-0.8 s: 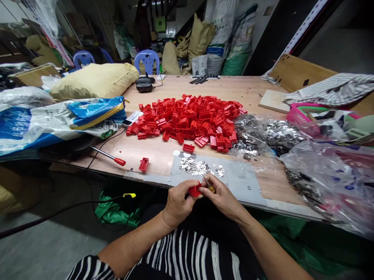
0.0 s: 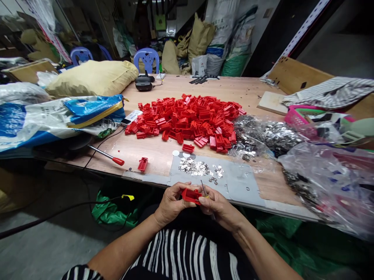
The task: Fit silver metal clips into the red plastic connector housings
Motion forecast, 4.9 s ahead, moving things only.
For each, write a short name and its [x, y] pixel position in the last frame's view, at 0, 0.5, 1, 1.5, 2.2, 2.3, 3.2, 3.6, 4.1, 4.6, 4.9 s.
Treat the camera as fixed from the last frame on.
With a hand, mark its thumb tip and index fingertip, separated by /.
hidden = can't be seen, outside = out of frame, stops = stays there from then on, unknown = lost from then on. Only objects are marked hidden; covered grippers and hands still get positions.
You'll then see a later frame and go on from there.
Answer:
red plastic connector housing: [192, 197] [183, 182] [185, 183] [184, 183] [185, 183] [184, 183] [186, 179] [190, 184] [188, 182] stops
small yellow-handled screwdriver: [205, 192] hidden hidden hidden hidden hidden [207, 178] [205, 182] [205, 182] [198, 188] [199, 189]
left hand: [198, 204]/[195, 191] [188, 186]/[183, 177] [191, 187]/[187, 178] [190, 187]/[187, 178] [191, 187]/[186, 178] [191, 187]/[186, 178] [190, 183]/[188, 169] [195, 190]/[198, 176] [192, 187]/[191, 172] stops
right hand: [200, 197]/[199, 193] [206, 174]/[203, 173] [203, 175]/[203, 175] [204, 176]/[204, 176] [204, 179]/[207, 179] [203, 179]/[205, 179] [198, 178]/[196, 178] [195, 182]/[196, 178] [201, 182]/[198, 181] [198, 189]/[188, 188] [197, 190]/[189, 190]

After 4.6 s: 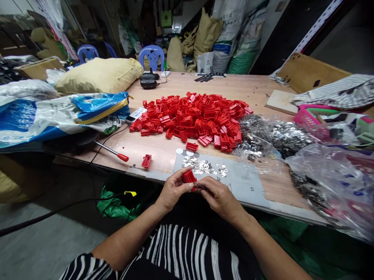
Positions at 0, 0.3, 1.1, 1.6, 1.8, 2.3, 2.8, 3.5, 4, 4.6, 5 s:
red plastic connector housing: [189, 178] [189, 178] [182, 178] [184, 179] [184, 179] [181, 178] [190, 182] [181, 175] [155, 163] [152, 164] [152, 164]
red plastic connector housing: [192, 146] [192, 146] [192, 146] [192, 146] [192, 146] [192, 146] [192, 146] [192, 146] [191, 147] [186, 179] [191, 184]
small yellow-handled screwdriver: [202, 187] [202, 188] [196, 183] [193, 184] [192, 184] [201, 181] [202, 184] hidden hidden [199, 187] [203, 186]
left hand: [194, 184]/[193, 168] [194, 184]/[193, 168] [188, 184]/[189, 174] [187, 184]/[190, 174] [188, 185]/[190, 175] [188, 184]/[187, 173] [187, 175]/[190, 176] [183, 172]/[181, 176] [157, 163]/[160, 159] [190, 181]/[187, 170] [194, 189]/[190, 177]
right hand: [201, 188]/[191, 186] [200, 189]/[192, 188] [197, 185]/[192, 182] [196, 185]/[191, 185] [195, 185]/[190, 186] [201, 182]/[194, 179] [199, 187]/[192, 175] [200, 167]/[194, 167] [197, 150]/[195, 148] [194, 186]/[189, 185] [232, 172]/[230, 171]

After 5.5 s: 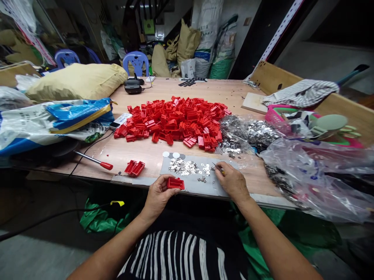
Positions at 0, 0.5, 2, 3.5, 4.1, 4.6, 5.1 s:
red plastic connector housing: [175, 184] [177, 183] [178, 186] [180, 193] [178, 192] [171, 184] [171, 181]
small yellow-handled screwdriver: [194, 184] [199, 183] [193, 186] [194, 188] [193, 188] [197, 179] [200, 171]
left hand: [180, 189]/[175, 178] [182, 188]/[179, 177] [184, 190]/[182, 180] [185, 198]/[184, 187] [181, 198]/[177, 186] [177, 189]/[172, 180] [176, 185]/[172, 174]
right hand: [217, 168]/[216, 167] [192, 182]/[192, 182] [189, 185]/[187, 187] [185, 189]/[191, 190] [186, 190]/[187, 188] [193, 172]/[194, 174] [195, 171]/[194, 170]

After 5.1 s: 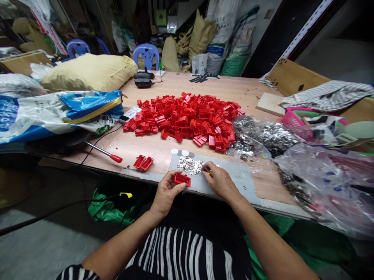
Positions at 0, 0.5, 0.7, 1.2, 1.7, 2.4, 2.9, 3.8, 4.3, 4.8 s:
red plastic connector housing: [182, 180] [187, 181] [188, 181] [189, 180] [188, 181] [182, 177] [182, 177] [180, 176] [187, 183] [187, 186]
small yellow-handled screwdriver: [209, 172] [213, 173] [212, 177] [203, 188] [208, 187] [194, 186] [191, 183] [202, 182] [199, 186] hidden
left hand: [186, 184]/[182, 172] [190, 183]/[186, 168] [192, 182]/[188, 168] [191, 181]/[191, 168] [192, 183]/[190, 168] [186, 184]/[189, 170] [185, 183]/[189, 171] [187, 182]/[184, 170] [183, 176]/[185, 177] [185, 179]/[182, 184]
right hand: [205, 171]/[203, 170] [206, 173]/[203, 171] [204, 176]/[201, 175] [200, 189]/[194, 189] [201, 187]/[198, 184] [194, 185]/[189, 184] [192, 184]/[188, 184] [200, 184]/[195, 179] [195, 188]/[188, 176] [200, 178]/[191, 180]

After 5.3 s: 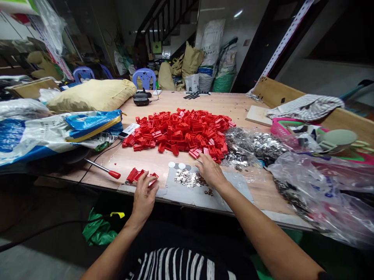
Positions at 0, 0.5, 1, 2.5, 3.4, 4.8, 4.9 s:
red plastic connector housing: [194, 154] [191, 155] [179, 194] [187, 198] [186, 205] [191, 216] [192, 212]
small yellow-handled screwdriver: hidden hidden hidden [207, 196] [200, 201] [203, 203] [206, 201]
left hand: [156, 184]/[157, 178] [165, 189]/[165, 179] [182, 197]/[178, 188] [190, 203]/[189, 188] [184, 196]/[192, 188] [192, 203]/[198, 194] [190, 198]/[196, 193]
right hand: [198, 164]/[198, 154] [190, 159]/[193, 158] [201, 193]/[198, 188] [200, 196]/[198, 195] [197, 201]/[192, 201] [194, 206]/[200, 208] [196, 203]/[201, 205]

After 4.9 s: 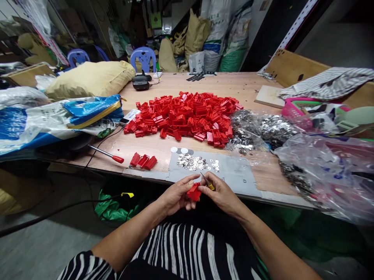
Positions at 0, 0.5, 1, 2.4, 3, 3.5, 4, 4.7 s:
red plastic connector housing: [194, 192] [195, 188] [193, 190] [187, 180] [190, 183] [187, 180] [178, 176] [179, 176]
small yellow-handled screwdriver: [208, 183] [210, 184] [208, 185] [203, 180] [198, 190] [205, 181] [193, 182] [187, 181]
left hand: [193, 180]/[199, 176] [200, 194]/[200, 183] [196, 197]/[195, 186] [190, 182]/[186, 169] [195, 184]/[194, 172] [190, 185]/[188, 170] [183, 182]/[184, 171] [183, 182]/[185, 172]
right hand: [199, 185]/[204, 186] [200, 185]/[201, 182] [200, 191]/[199, 184] [200, 181]/[194, 180] [199, 192]/[192, 192] [197, 184]/[195, 178] [193, 182]/[188, 181] [189, 182]/[184, 182]

